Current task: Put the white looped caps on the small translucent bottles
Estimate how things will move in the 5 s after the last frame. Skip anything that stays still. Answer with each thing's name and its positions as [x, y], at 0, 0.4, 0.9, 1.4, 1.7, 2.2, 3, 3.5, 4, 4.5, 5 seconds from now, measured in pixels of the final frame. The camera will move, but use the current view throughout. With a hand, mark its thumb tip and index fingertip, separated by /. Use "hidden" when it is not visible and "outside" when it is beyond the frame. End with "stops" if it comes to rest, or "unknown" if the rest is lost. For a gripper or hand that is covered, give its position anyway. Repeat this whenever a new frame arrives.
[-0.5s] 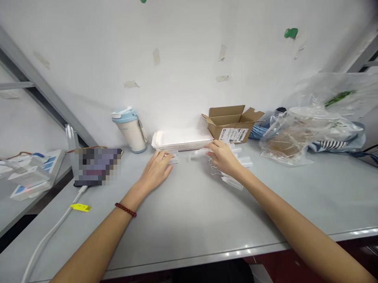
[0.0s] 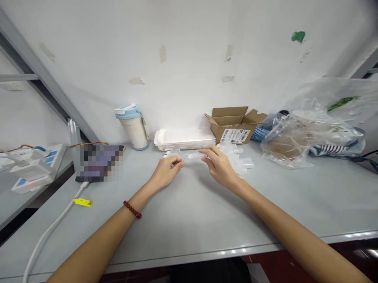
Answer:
small translucent bottle with white looped cap: [193, 157] [194, 157] [195, 158] [193, 162] [194, 163] [195, 158] [191, 162] [181, 164] [176, 163] [176, 163] hidden
small translucent bottle with white looped cap: hidden hidden hidden hidden hidden hidden hidden hidden [225, 148] [217, 144] [197, 157]
left hand: [184, 162]/[184, 166] [185, 160]/[184, 163] [186, 160]/[185, 164] [185, 164]/[185, 168] [187, 166]/[185, 170] [184, 160]/[187, 165] [184, 163]/[184, 169] [173, 165]/[169, 169] [167, 167]/[156, 163] [174, 160]/[165, 161] [187, 162]/[184, 168]
right hand: [205, 157]/[198, 154] [206, 157]/[199, 154] [206, 157]/[199, 154] [206, 161]/[196, 159] [208, 162]/[196, 160] [207, 158]/[197, 156] [202, 162]/[195, 160] [210, 157]/[207, 151] [228, 149]/[223, 146] [223, 144]/[219, 143] [205, 155]/[203, 154]

